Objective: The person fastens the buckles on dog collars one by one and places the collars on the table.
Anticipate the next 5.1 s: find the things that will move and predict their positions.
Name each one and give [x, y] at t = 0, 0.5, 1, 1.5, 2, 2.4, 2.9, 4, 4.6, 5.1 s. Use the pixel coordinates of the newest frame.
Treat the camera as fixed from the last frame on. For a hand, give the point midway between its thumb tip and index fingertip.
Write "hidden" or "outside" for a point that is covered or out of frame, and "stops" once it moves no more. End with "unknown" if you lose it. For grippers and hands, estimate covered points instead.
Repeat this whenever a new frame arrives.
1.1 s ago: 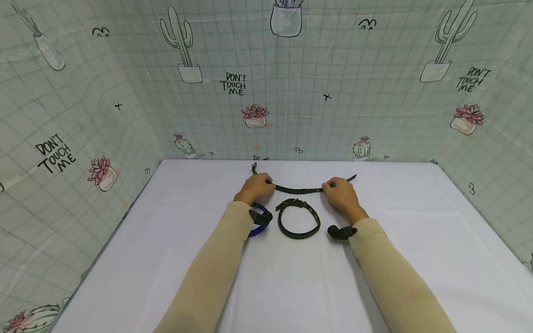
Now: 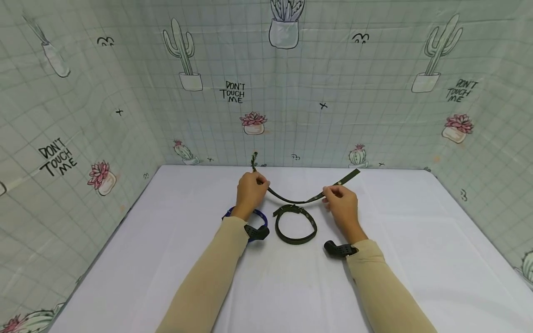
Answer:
dark green dog collar: [300, 202] [296, 208] [296, 209] [296, 205] [296, 208] [299, 208] [307, 207] [310, 217] [304, 236] [299, 244]
left hand: [269, 182] [262, 186] [258, 178] [248, 174] [242, 171] [242, 170] [256, 179] [258, 179] [265, 178] [269, 180]
right hand: [325, 189] [318, 190] [322, 194] [332, 194] [334, 198] [341, 196] [356, 195] [356, 196] [337, 194] [322, 197]

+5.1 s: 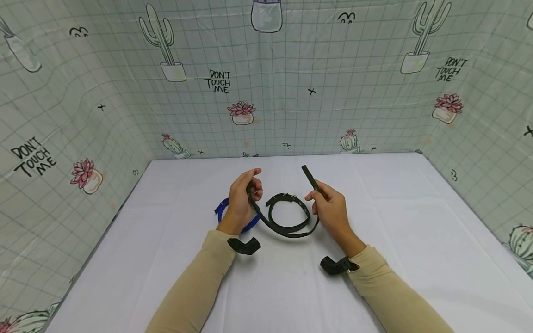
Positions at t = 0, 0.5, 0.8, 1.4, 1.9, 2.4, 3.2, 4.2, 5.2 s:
dark green dog collar: [291, 233] [291, 227] [291, 222] [292, 221] [294, 222] [295, 221] [297, 221] [295, 219] [292, 207]
left hand: [259, 170] [270, 175] [279, 179] [292, 188] [296, 192] [289, 187] [287, 185] [306, 199] [297, 187]
right hand: [312, 185] [304, 187] [299, 191] [298, 191] [298, 193] [297, 195] [296, 198] [310, 183] [311, 186]

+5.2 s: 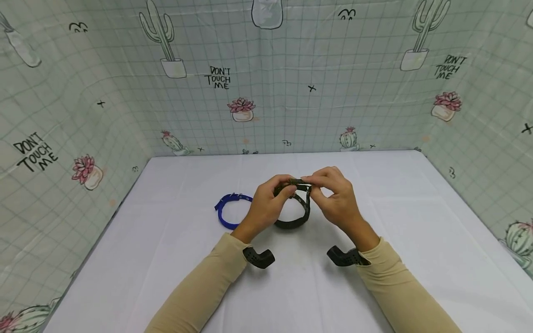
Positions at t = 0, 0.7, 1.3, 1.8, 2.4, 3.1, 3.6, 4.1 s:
left hand: [297, 184] [301, 185] [293, 180] [286, 177] [274, 172] [298, 184] stops
right hand: [311, 183] [310, 178] [304, 179] [298, 184] [298, 186] [305, 183] stops

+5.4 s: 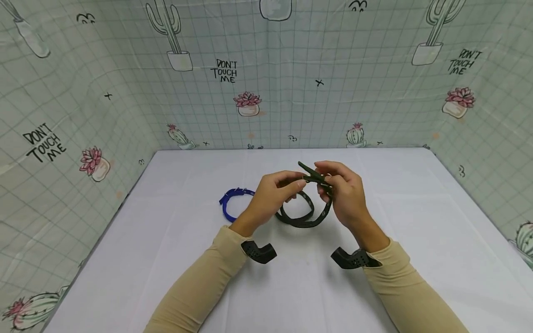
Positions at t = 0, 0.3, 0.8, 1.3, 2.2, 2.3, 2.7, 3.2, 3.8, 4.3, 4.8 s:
dark green dog collar: [304, 200] [303, 201] [300, 202] [297, 200] [295, 198] [294, 198] [294, 196] [296, 195] [297, 191] [317, 188] [334, 191]
left hand: [306, 180] [306, 180] [309, 180] [306, 183] [304, 180] [304, 180] [299, 174] [288, 170] [280, 168] [299, 179] [317, 191]
right hand: [322, 172] [319, 171] [316, 174] [318, 178] [311, 180] [311, 178] [312, 177] [307, 181] [314, 183] [333, 177] [346, 181]

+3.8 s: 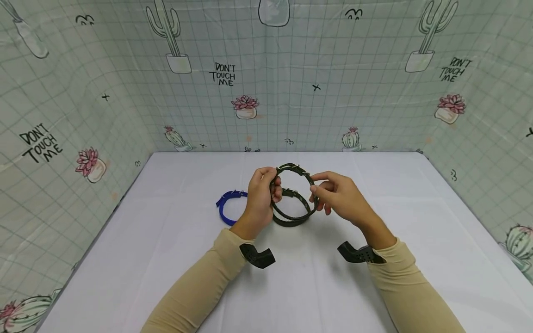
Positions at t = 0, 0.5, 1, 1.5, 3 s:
dark green dog collar: [294, 193] [314, 190] [330, 194] [337, 204] [338, 208]
left hand: [277, 170] [296, 181] [313, 193] [322, 204] [282, 196]
right hand: [311, 185] [329, 179] [342, 183] [347, 191] [351, 187]

